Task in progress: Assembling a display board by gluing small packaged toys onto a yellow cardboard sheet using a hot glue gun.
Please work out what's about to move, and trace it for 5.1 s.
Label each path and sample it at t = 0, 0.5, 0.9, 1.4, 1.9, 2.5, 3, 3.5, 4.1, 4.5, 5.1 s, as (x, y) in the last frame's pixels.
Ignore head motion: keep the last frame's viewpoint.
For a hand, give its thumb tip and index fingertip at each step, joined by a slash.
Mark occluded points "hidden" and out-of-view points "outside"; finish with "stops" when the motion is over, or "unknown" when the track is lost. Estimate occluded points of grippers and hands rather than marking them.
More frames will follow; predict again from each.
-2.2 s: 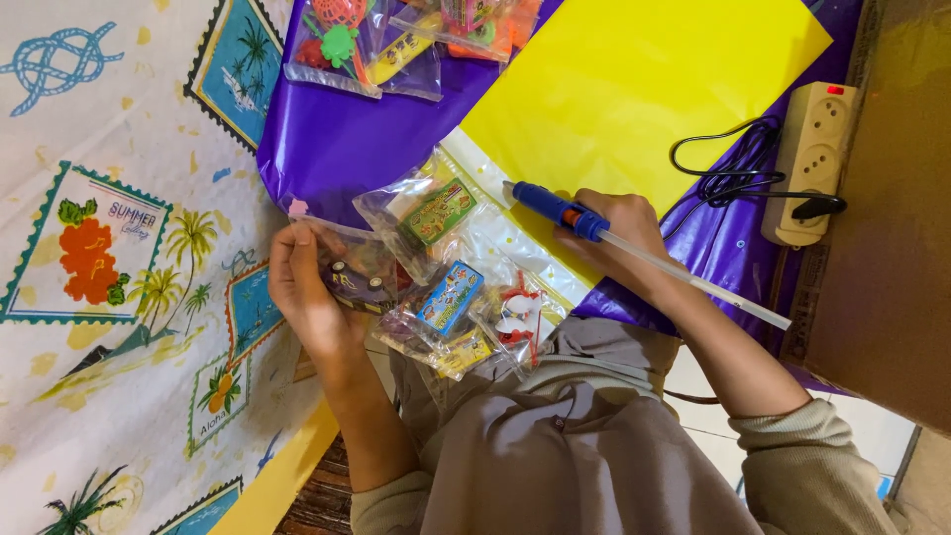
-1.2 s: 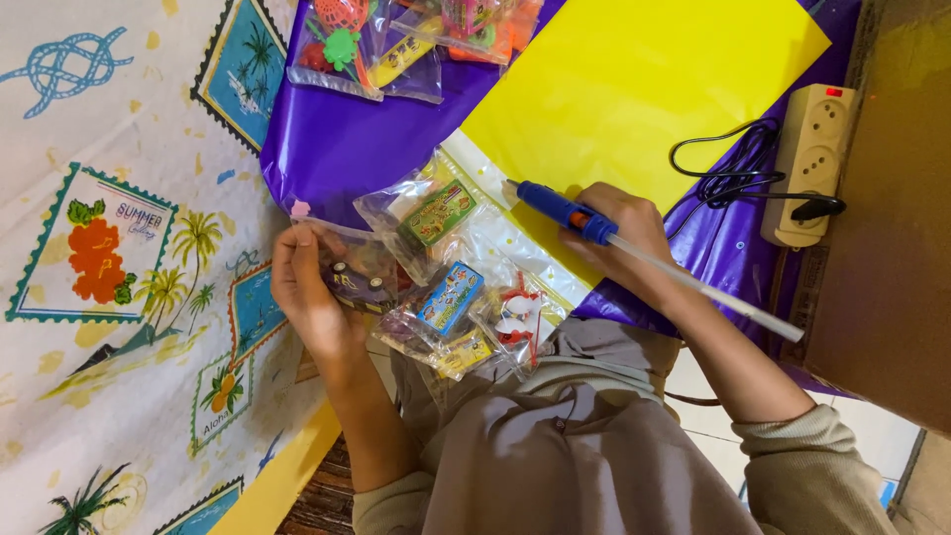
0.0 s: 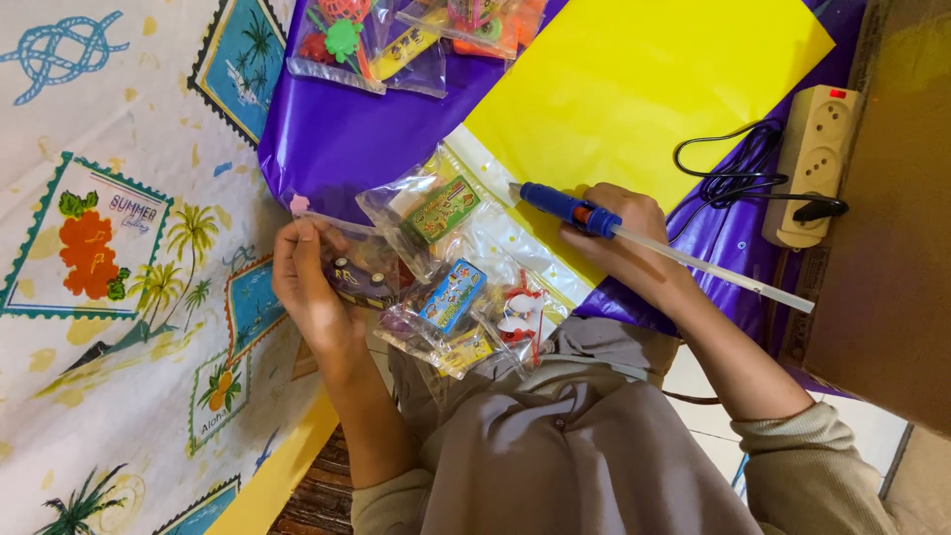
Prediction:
blue hot glue gun: (574, 211) (577, 214) (578, 214) (583, 189) (591, 188) (565, 193) (561, 193) (558, 189) (550, 192) (548, 191) (574, 186)
clear packet with dark toy car: (360, 270) (360, 270) (362, 268) (429, 249) (497, 254) (509, 248) (510, 250) (508, 247) stops
left hand: (299, 226)/(315, 229) (300, 225)/(317, 230) (299, 224)/(321, 229) (393, 182)/(405, 184) (499, 193)/(504, 183) (523, 221)/(506, 192) (518, 218)/(506, 193) (506, 216)/(502, 190) (514, 210)/(513, 179) (514, 212)/(509, 178) (507, 212)/(500, 174)
right hand: (561, 224)/(587, 224) (563, 229)/(590, 227) (567, 234)/(594, 232) (584, 222)/(604, 202) (553, 240)/(570, 226) (555, 225)/(559, 212) (553, 227)/(559, 208) (552, 229)/(558, 205) (550, 224)/(557, 206) (548, 227)/(556, 205) (567, 218)/(576, 203)

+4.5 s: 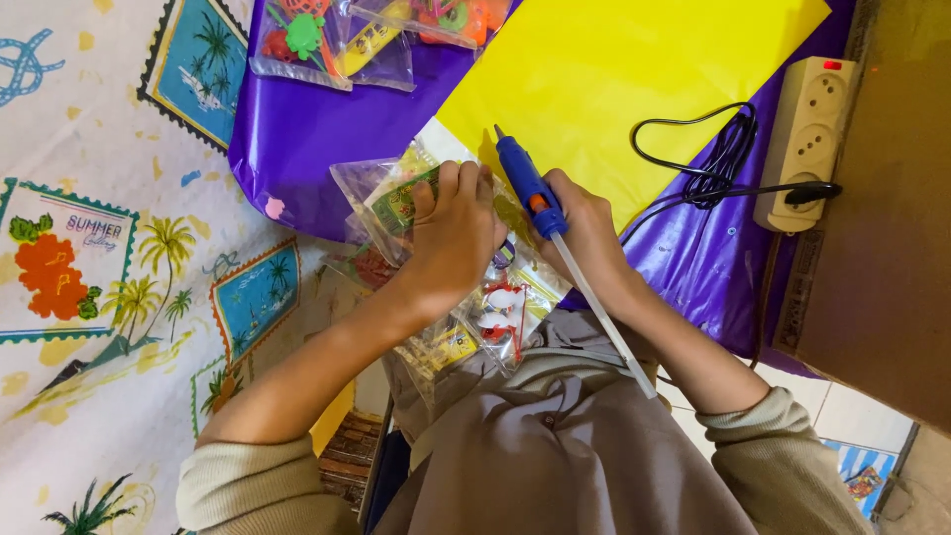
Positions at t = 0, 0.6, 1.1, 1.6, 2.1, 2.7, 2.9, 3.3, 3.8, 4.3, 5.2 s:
blue hot glue gun: (530, 186) (556, 180) (552, 187) (596, 185) (616, 196) (584, 197) (578, 190) (603, 173) (582, 217) (562, 211) (553, 210)
clear packet with dark toy car: (492, 239) (490, 239) hidden hidden hidden (459, 216) (455, 220) (467, 219) (482, 217) (476, 201) (477, 201)
left hand: (497, 208)/(491, 174) (491, 208)/(482, 170) (519, 214)/(500, 182) (553, 239)/(495, 217) (492, 219)/(480, 212) (503, 225)/(500, 230) (523, 223)/(502, 224) (513, 209)/(496, 200) (490, 191)/(488, 199) (489, 171)/(475, 185) (486, 171)/(476, 191)
right hand: (532, 222)/(539, 199) (551, 212)/(559, 197) (545, 221)/(558, 204) (575, 204)/(582, 204) (593, 211)/(594, 213) (557, 222)/(567, 217) (538, 208)/(548, 209) (561, 195)/(570, 221) (579, 240)/(589, 237) (548, 230)/(572, 232) (541, 229)/(570, 230)

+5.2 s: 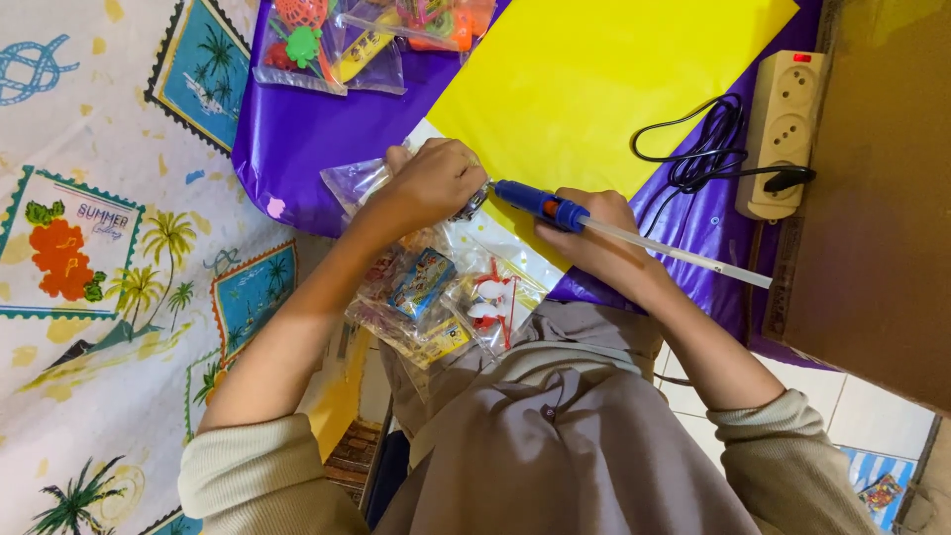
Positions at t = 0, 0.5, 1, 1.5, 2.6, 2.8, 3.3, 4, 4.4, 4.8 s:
blue hot glue gun: (542, 205) (541, 206) (541, 205) (546, 208) (547, 209) (548, 208) (587, 199) (595, 200) (598, 188) (600, 179)
left hand: (477, 171)/(470, 191) (479, 172)/(471, 191) (478, 173)/(471, 191) (478, 171)/(470, 188) (477, 172)/(468, 187) (480, 173)/(472, 189) (505, 213)/(487, 188) (510, 224)/(491, 186) stops
right hand: (532, 223)/(560, 224) (535, 225)/(559, 226) (537, 227)/(559, 228) (539, 228)/(565, 232) (546, 233)/(572, 237) (545, 233)/(571, 233) (578, 225)/(614, 233) (580, 222)/(610, 228) (576, 207)/(597, 227) (579, 199)/(597, 231)

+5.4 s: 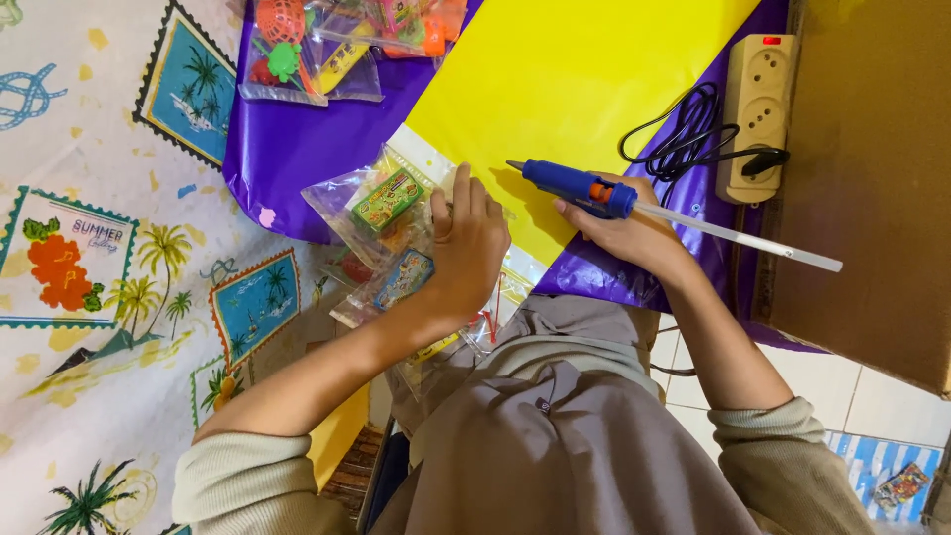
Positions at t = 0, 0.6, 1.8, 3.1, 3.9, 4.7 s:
blue hot glue gun: (580, 187) (561, 213) (544, 213) stops
left hand: (501, 216)/(489, 194) (481, 198)/(477, 197) (487, 192)/(478, 198) (483, 191)/(479, 199) stops
right hand: (560, 205)/(578, 223) (554, 235)/(578, 235) (541, 232)/(565, 234) (543, 233)/(570, 240) (541, 235)/(563, 235) (542, 230)/(569, 240)

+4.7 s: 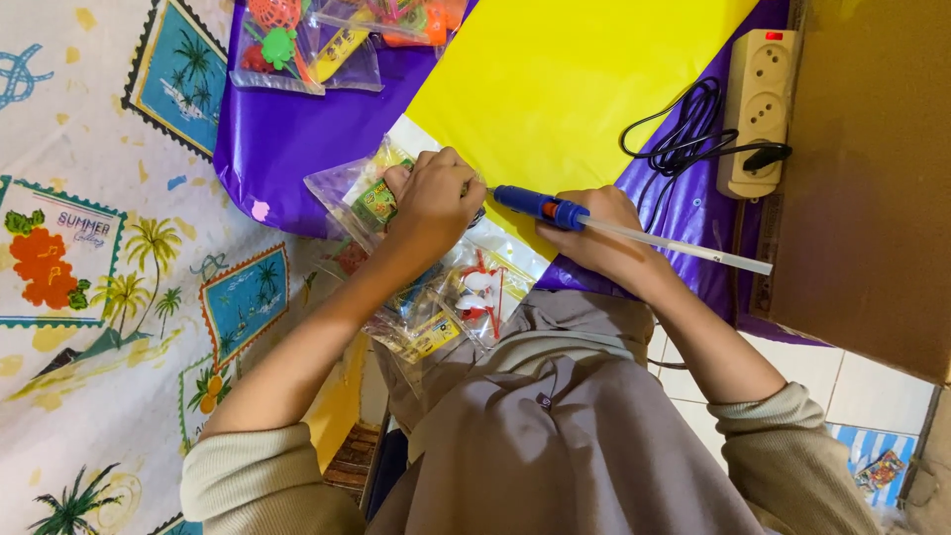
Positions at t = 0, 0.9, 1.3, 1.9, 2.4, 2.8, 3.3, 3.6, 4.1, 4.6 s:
blue hot glue gun: (542, 207) (545, 209) (545, 209) (537, 196) (538, 199) (618, 180) (612, 174) (621, 173) (618, 175) (618, 180)
clear packet with dark toy car: (474, 215) (474, 214) (474, 215) (475, 215) (477, 219) (466, 216) (452, 213) stops
left hand: (480, 180)/(476, 191) (478, 180)/(475, 192) (476, 182)/(474, 194) (478, 181)/(475, 193) (481, 184)/(476, 195) (497, 202)/(492, 187) (502, 216)/(492, 191) (503, 208)/(495, 191) (514, 199)/(501, 196) (505, 203)/(501, 201)
right hand: (542, 225)/(570, 235) (546, 227)/(575, 239) (546, 226)/(578, 240) (540, 227)/(566, 227) (545, 230)/(570, 229) (601, 206)/(619, 193) (601, 207)/(613, 188) (604, 197)/(612, 180) (597, 197)/(610, 181) (599, 196)/(611, 191)

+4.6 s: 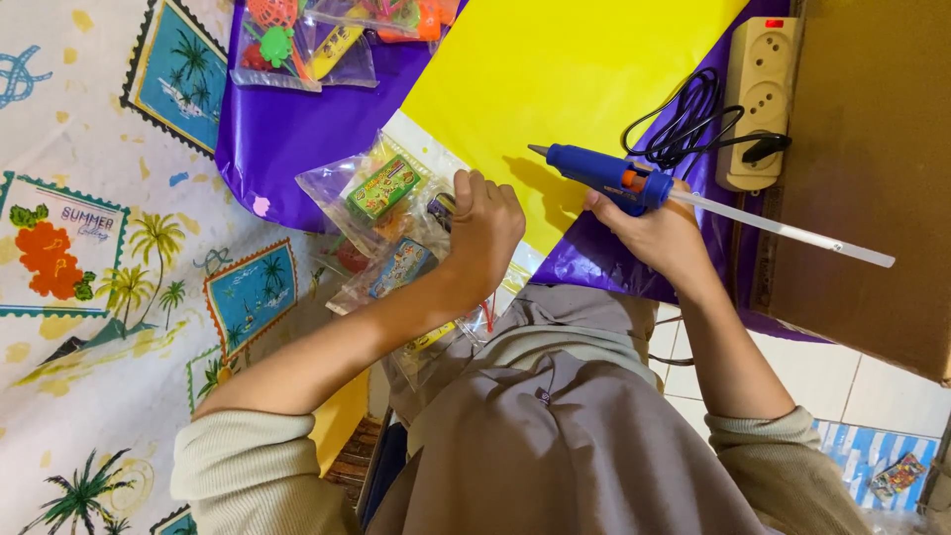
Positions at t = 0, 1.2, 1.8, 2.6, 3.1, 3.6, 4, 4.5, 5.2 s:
blue hot glue gun: (609, 177) (596, 206) (542, 151) (564, 162) (557, 204) (551, 205) stops
left hand: (501, 202)/(495, 200) (490, 207)/(485, 188) (495, 207)/(486, 187) (490, 191)/(483, 187) (486, 188)/(479, 184) stops
right hand: (589, 194)/(603, 189) (576, 226)/(595, 221) (504, 175)/(508, 177) (547, 189)/(553, 197) (549, 223)/(578, 228) (543, 225)/(570, 228) stops

